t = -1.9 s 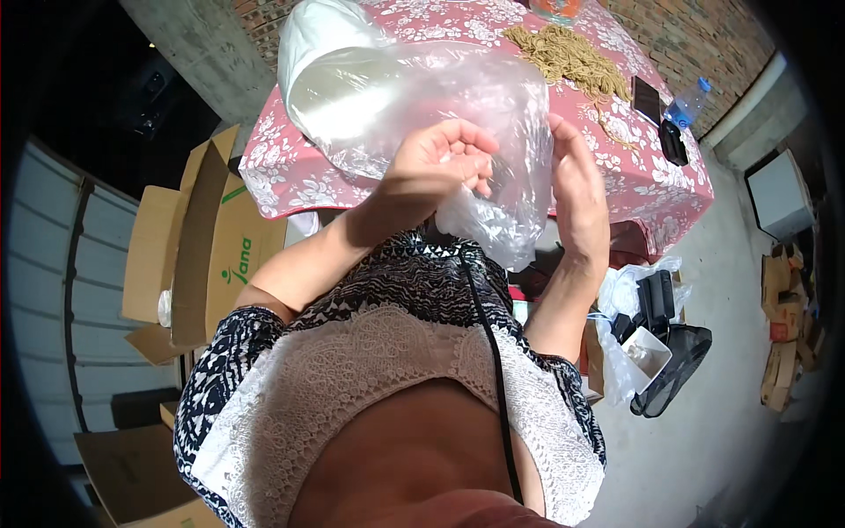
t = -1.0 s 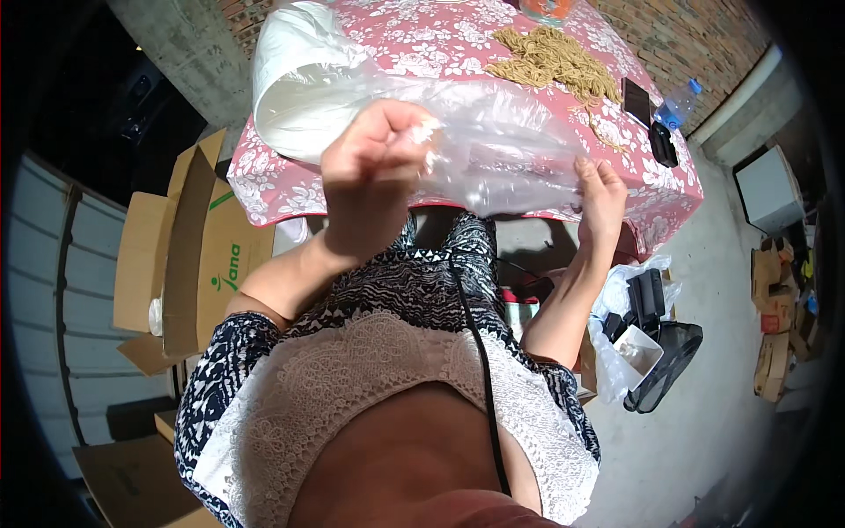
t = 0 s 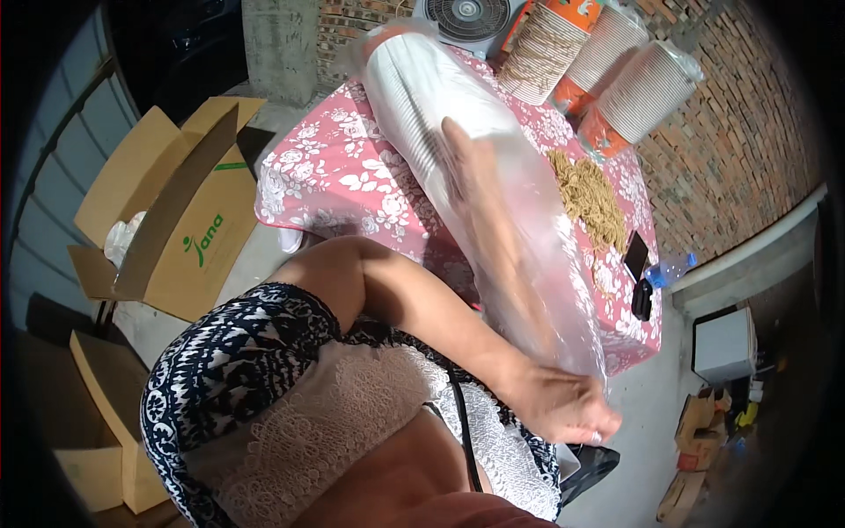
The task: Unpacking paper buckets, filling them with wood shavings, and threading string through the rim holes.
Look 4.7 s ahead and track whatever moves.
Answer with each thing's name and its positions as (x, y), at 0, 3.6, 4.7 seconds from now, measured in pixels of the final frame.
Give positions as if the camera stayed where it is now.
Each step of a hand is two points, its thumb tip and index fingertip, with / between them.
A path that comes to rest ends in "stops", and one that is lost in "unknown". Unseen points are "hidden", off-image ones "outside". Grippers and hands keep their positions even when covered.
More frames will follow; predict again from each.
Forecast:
clear plastic bag: (515, 238) (229, 117) (388, 159)
stack of paper buckets: (429, 112) (492, 157) (526, 158)
left hand: (589, 437)/(591, 429) (121, 113)/(123, 105) (497, 111)/(496, 118)
right hand: (445, 130)/(449, 133) (594, 228)/(588, 220) (431, 235)/(445, 207)

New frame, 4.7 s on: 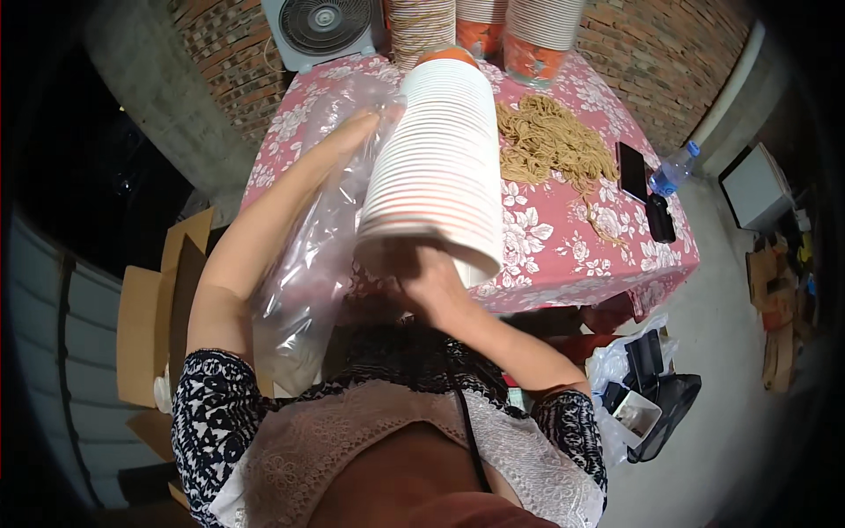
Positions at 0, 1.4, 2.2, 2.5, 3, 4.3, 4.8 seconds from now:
clear plastic bag: (317, 231) (383, 247) (430, 192) (526, 198) (576, 172) (581, 108) (570, 100)
stack of paper buckets: (436, 165) (469, 91) stops
left hand: (391, 115)/(400, 119) (407, 115)/(410, 127) (391, 174)/(371, 133) (443, 218)/(432, 169) (417, 195)/(440, 179) (411, 226)/(427, 219) (409, 194)/(419, 198)
right hand: (394, 286)/(391, 254) (405, 244)/(399, 205) (455, 280)/(501, 189) (476, 274)/(476, 242) (617, 162)/(612, 156) (523, 88)/(526, 84) (588, 118)/(587, 123)

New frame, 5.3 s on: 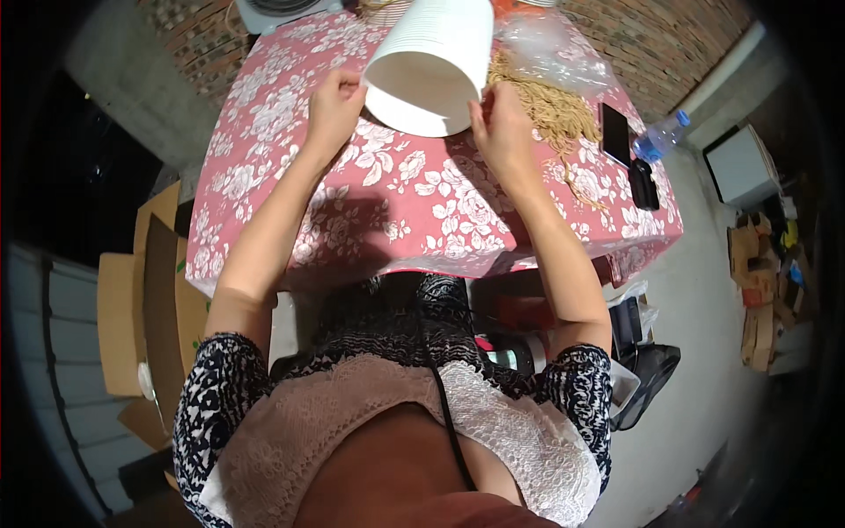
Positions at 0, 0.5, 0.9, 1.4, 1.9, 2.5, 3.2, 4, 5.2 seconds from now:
orange paper bucket: (422, 95) (434, 92) (419, 103) (354, 136) (348, 146) stops
piece of twine: hidden hidden hidden hidden hidden hidden (556, 158) (482, 186) (512, 197)
left hand: (365, 84)/(359, 80) (376, 103)/(375, 97) (366, 96)/(359, 99) (294, 102)/(288, 106) (251, 114)/(252, 108) (251, 144)/(261, 142) (256, 174)/(271, 172) (415, 243)/(406, 252) (359, 192)/(359, 187)
right hand: (475, 105)/(490, 99) (489, 105)/(500, 106) (468, 131)/(480, 129) (575, 161)/(571, 165) (574, 172)/(576, 169) (559, 158)/(556, 157) (552, 172)/(554, 171) (429, 243)/(431, 242) (427, 200)/(426, 203)

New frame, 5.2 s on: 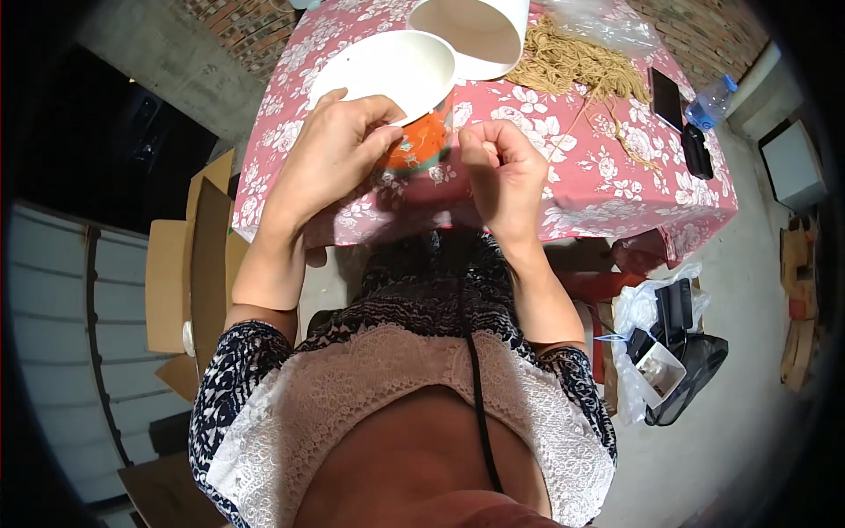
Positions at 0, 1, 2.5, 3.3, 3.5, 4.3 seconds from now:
orange paper bucket: (389, 95) (392, 99) (393, 101) (392, 99) (390, 103) (433, 74)
piece of twine: (554, 139) (441, 117) (468, 108) (449, 89) (455, 84) hidden
left hand: (397, 130)/(398, 127) (419, 108)/(430, 105) (446, 116)/(452, 111) (446, 110)/(445, 101) (446, 114)/(444, 106) (397, 70)/(414, 60)
right hand: (467, 140)/(466, 143) (445, 132)/(447, 134) (491, 140)/(470, 138) (461, 111)/(459, 90) (457, 106)/(458, 96) (422, 114)/(434, 102)

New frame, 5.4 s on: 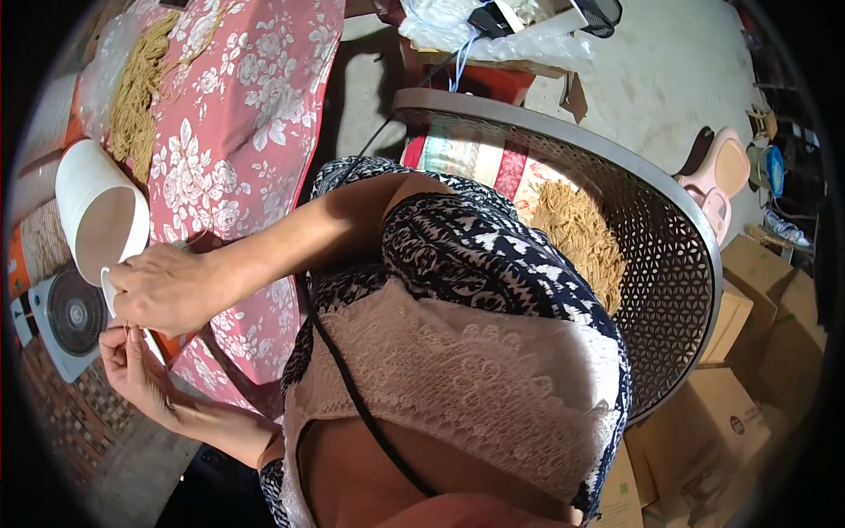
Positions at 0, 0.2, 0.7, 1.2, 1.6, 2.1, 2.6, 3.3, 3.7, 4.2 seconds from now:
piece of twine: (127, 326) (131, 322) (144, 312) (126, 298) (132, 298) (135, 297) (138, 298) (146, 290) stops
left hand: (130, 329)/(128, 337) (139, 331)/(136, 339) (143, 317)/(129, 313) (144, 320)/(142, 325) (144, 318)/(140, 316) (144, 312)/(135, 315) (137, 320)/(140, 317) (143, 308)/(140, 303) (137, 304)/(132, 308) (144, 298)/(140, 299)
right hand: (148, 320)/(147, 306) (146, 319)/(143, 311) (152, 299)/(144, 303) (136, 278)/(123, 288) (145, 280)/(132, 289) (141, 289)/(143, 294) (145, 282)/(150, 282) (151, 277)/(148, 277) (134, 277)/(139, 275) (133, 281)/(143, 283)

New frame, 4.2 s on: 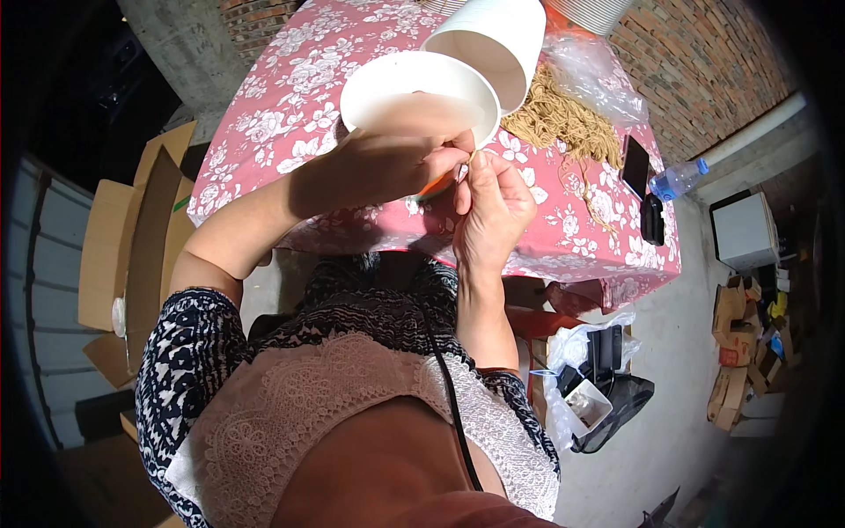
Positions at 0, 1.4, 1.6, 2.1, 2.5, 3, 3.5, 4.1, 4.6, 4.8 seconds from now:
orange paper bucket: (421, 112) (410, 109) (410, 109) (361, 123) (356, 105) (410, 117) (429, 123) stops
piece of twine: (467, 164) (449, 176) (449, 190) (428, 226) (421, 218) (494, 206) (470, 207) (451, 207) (423, 219) (412, 224)
left hand: (458, 158)/(457, 150) (415, 125)/(412, 133) (420, 124)/(415, 130) (321, 74)/(345, 60) (277, 108)/(295, 97) (468, 104)/(482, 74) (449, 212)/(441, 210) (407, 188)/(416, 230) (406, 224)/(396, 230) (388, 213)/(388, 222)
right hand: (481, 154)/(468, 157) (467, 221)/(465, 218) (463, 236)/(464, 239) (479, 230)/(476, 226) (473, 267)/(466, 263) (533, 196)/(507, 186) (526, 192)/(506, 176) (512, 196)/(489, 181) (442, 224)/(451, 196) (421, 236)/(421, 227)

